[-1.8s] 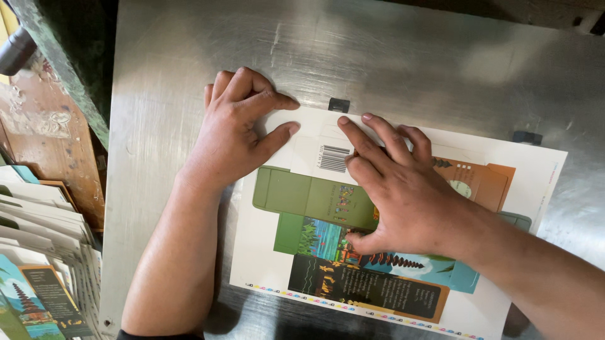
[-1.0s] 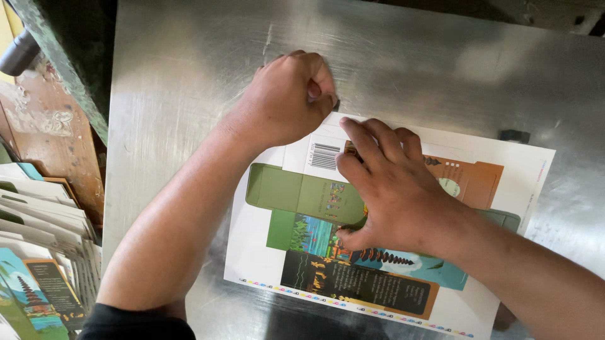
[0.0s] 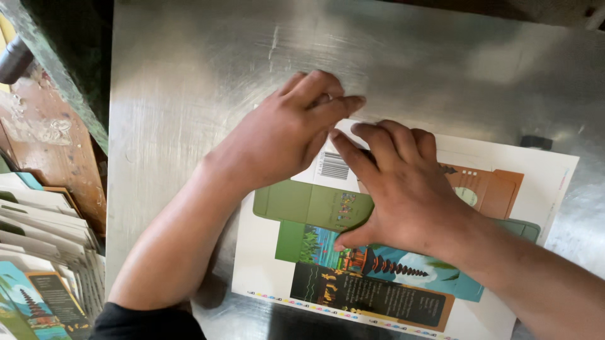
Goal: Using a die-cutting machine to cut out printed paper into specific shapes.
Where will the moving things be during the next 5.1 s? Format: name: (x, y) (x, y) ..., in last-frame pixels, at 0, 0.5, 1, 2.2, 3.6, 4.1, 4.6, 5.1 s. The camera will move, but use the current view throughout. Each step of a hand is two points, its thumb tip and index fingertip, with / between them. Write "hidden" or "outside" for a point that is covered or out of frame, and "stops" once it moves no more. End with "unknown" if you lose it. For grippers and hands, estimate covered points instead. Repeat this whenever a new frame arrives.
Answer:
left hand: (331, 131)/(359, 110) (332, 115)/(346, 120) (330, 110)/(328, 124) (327, 115)/(326, 126) (342, 107)/(338, 110) (287, 96)/(275, 78) (269, 318)/(226, 280) (281, 311)/(239, 268)
right hand: (344, 259)/(340, 140) (342, 263)/(338, 140) (342, 263)/(338, 140) (341, 263)/(337, 139) (344, 265)/(342, 137) (349, 251)/(349, 139) (550, 223)/outside (525, 208)/(565, 183)

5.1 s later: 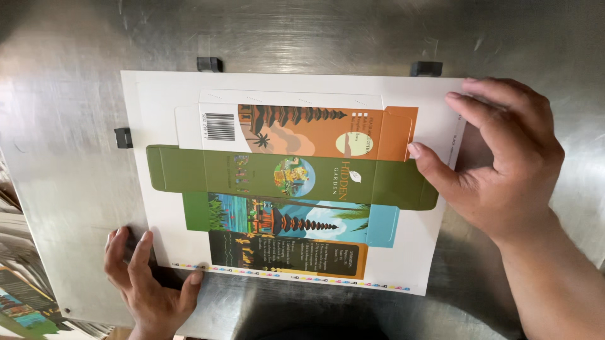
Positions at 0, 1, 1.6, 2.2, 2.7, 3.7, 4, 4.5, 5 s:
small black guide block: (426, 69) (426, 69) (426, 69) (426, 69) (426, 69) (437, 60) (446, 57) (436, 57) (438, 58)
left hand: (197, 278)/(149, 242) (199, 266)/(160, 237) (196, 265)/(160, 239) (196, 264)/(161, 239) (197, 265)/(161, 239) (424, 62)/(410, 71) (415, 74)/(425, 73) (406, 149)/(420, 109) (419, 61)/(443, 73)
right hand: (420, 143)/(455, 107) (391, 156)/(430, 117) (391, 154)/(432, 114) (392, 155)/(433, 116) (392, 156)/(433, 116) (373, 188)/(433, 114) (372, 187)/(435, 113) (374, 181)/(425, 102) (369, 185)/(428, 104)

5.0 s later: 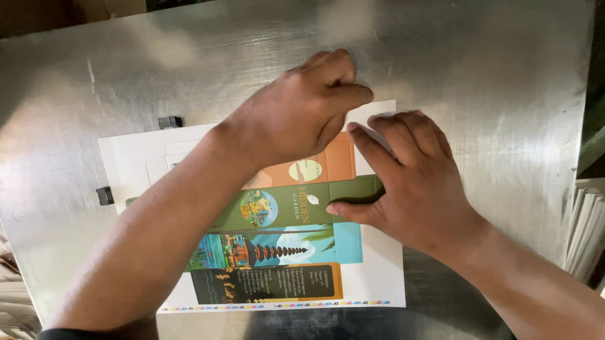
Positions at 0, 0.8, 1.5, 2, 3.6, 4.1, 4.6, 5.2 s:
printed carton sheet: (257, 210) (255, 209) (255, 209) (254, 209) outside outside stops
small black guide block: (353, 99) (352, 100) (356, 98) (350, 97) hidden hidden hidden (324, 184)
left hand: (340, 103)/(361, 110) (341, 103)/(354, 110) (341, 98)/(344, 114) (343, 121)/(350, 108) outside unknown
right hand: (322, 213)/(357, 136) (321, 209)/(356, 136) (319, 210)/(355, 134) (319, 210)/(355, 117) (467, 166)/(482, 142) (559, 330)/(594, 317) (563, 320)/(594, 317) outside

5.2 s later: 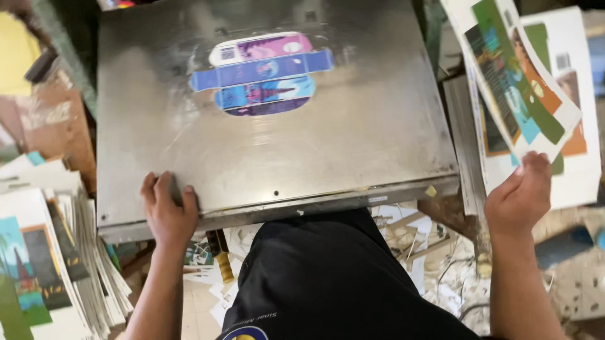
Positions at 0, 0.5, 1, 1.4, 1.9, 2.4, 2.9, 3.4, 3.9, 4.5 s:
printed carton sheet: (515, 76) (280, 77) (268, 78) (267, 77) (270, 69) (260, 54) (247, 34) (228, 5) (276, 90) (281, 91)
yellow-handled machine lever: (223, 263) (223, 263) (226, 261) (228, 259) (226, 246) (224, 251) (209, 241) (223, 264) stops
left hand: (187, 195)/(172, 178) (198, 236)/(170, 228) (231, 248)/(214, 224) (215, 249)/(236, 256) (214, 246)/(224, 253) (210, 239)/(206, 242) (235, 209)/(220, 204) (194, 114)/(145, 92) (242, 241)/(209, 232) (220, 168)/(187, 152)
right hand: (519, 179)/(527, 164) (357, 128)/(355, 112) (350, 128)/(343, 107) (350, 126)/(340, 105) (349, 116)/(340, 92) (287, 100)/(283, 54) (305, 71)/(299, 11) (286, 207)/(275, 161) (349, 91)/(363, 93) (353, 104)/(359, 83)

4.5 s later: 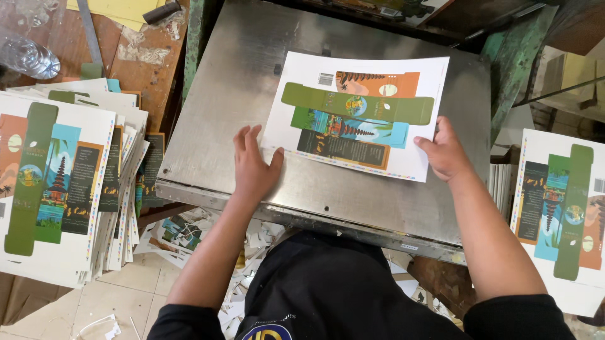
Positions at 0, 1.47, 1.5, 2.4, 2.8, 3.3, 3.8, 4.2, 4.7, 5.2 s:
printed carton sheet: (355, 111) (399, 145) (401, 144) (414, 130) (415, 126) (360, 129) (350, 99) (347, 95) (346, 94) (349, 76)
left hand: (282, 158)/(261, 134) (244, 162)/(234, 133) (245, 162)/(235, 132) (256, 150)/(243, 119) (266, 139)/(255, 111) (299, 126)/(290, 107) (304, 97)/(295, 81) (306, 93)/(299, 76) (311, 67)/(309, 61) (315, 49)/(322, 52)
right hand: (415, 144)/(426, 128) (529, 205)/(556, 160) (531, 206)/(558, 161) (538, 191)/(549, 148) (523, 184)/(540, 155) (424, 181)/(433, 166) (407, 145)/(416, 134) (401, 135)/(411, 125) (331, 87)/(330, 70) (335, 87)/(332, 66)

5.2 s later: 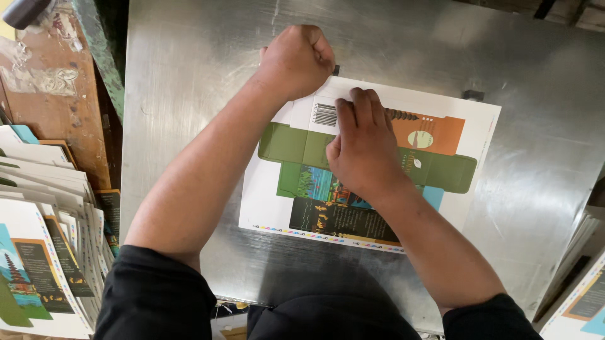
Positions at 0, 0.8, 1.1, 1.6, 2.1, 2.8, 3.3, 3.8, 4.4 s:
printed carton sheet: (369, 161) (366, 157) (366, 157) (368, 158) (367, 157) (365, 157) (365, 159) (363, 161) (374, 207)
left hand: (314, 68)/(327, 76) (319, 91)/(318, 88) (329, 76)/(321, 77) (319, 75)/(318, 70) (307, 75)/(292, 65) (315, 76)/(317, 72) (327, 74)/(326, 74) (329, 68)/(323, 52) (349, 295)/(349, 235)
right hand: (347, 144)/(342, 112) (345, 137)/(327, 96) (346, 140)/(327, 93) (346, 140)/(328, 94) (347, 136)/(328, 94) (347, 136)/(328, 94) (347, 135)/(337, 94) (348, 133)/(333, 97) (467, 259)/(482, 238)

